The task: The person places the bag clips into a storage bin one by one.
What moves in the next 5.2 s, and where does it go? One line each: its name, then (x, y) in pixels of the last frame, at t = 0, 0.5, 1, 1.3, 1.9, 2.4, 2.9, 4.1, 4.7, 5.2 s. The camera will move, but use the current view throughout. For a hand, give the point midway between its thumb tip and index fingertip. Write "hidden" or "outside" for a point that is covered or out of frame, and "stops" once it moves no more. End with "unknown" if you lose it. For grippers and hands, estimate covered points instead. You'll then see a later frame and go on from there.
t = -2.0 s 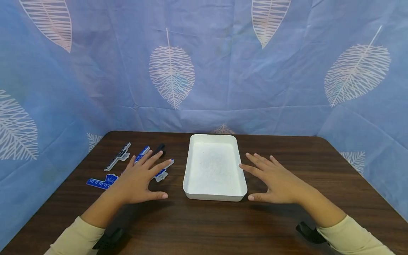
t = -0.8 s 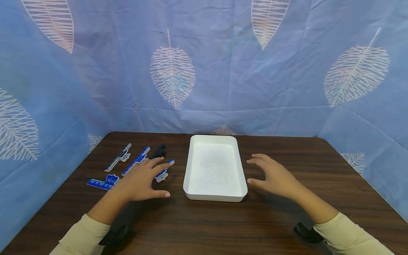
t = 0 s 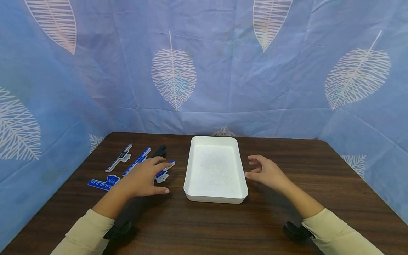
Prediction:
blue piano-pattern bag clip: (159, 174) (159, 174) (159, 174) (159, 174) (159, 174) (158, 174) (157, 176) (165, 168) (172, 163) (181, 161)
left hand: (176, 178) (173, 176) (168, 175) (168, 175) (167, 176) (167, 177) (165, 179) (173, 172) (180, 167) (189, 164)

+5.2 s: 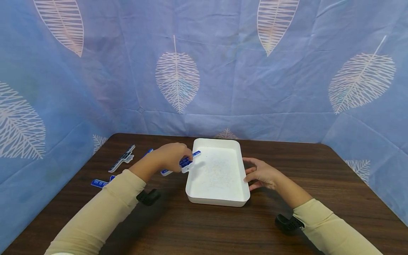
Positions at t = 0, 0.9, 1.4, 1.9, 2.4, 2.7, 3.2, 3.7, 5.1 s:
blue piano-pattern bag clip: (184, 163) (193, 162) (202, 163) (207, 161) stops
left hand: (192, 166) (202, 167) (211, 166) (216, 165) (218, 162) (217, 162) (216, 162) (217, 162) (213, 165)

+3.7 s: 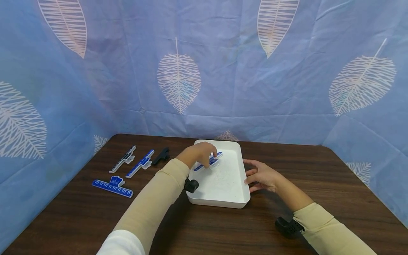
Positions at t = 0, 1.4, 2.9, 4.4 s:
left hand: (217, 163) (214, 166) (184, 172) (149, 175)

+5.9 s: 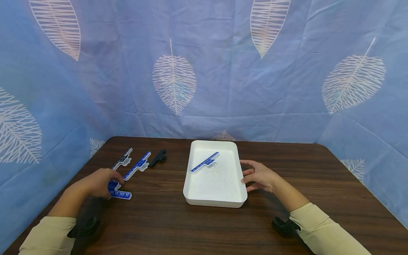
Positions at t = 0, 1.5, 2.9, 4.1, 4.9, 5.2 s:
blue piano-pattern bag clip: (112, 191) (126, 191) (153, 178) (179, 170) (196, 164) (201, 167)
left hand: (122, 193) (137, 194) (162, 183) (187, 174) (204, 168) (209, 170)

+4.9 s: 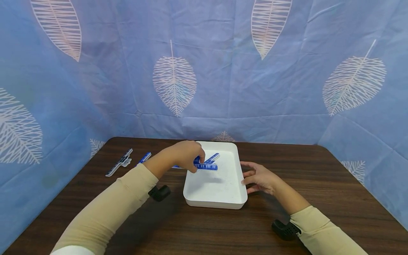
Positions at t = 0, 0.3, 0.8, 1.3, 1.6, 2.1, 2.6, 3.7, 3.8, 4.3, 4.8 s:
blue piano-pattern bag clip: (196, 165) (201, 167) (209, 171) (214, 176) (214, 179) stops
left hand: (204, 169) (209, 171) (216, 174) (220, 179) (221, 183) (223, 186) (222, 184) (226, 178) (225, 177) (222, 176) (214, 177)

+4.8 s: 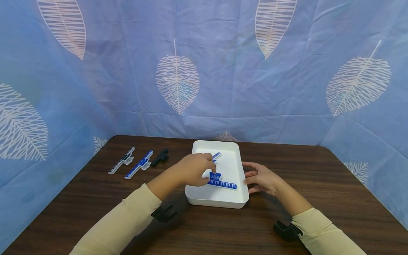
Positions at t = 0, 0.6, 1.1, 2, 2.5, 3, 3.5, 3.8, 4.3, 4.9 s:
black bag clip: (160, 157) (160, 157) (160, 157) (160, 157) (160, 157) (160, 157) (160, 157) (160, 157) (166, 158) (171, 158)
left hand: (216, 177) (201, 176) (189, 174) (170, 168) (167, 165) (169, 162) (171, 159) (172, 158) (174, 158) (177, 162)

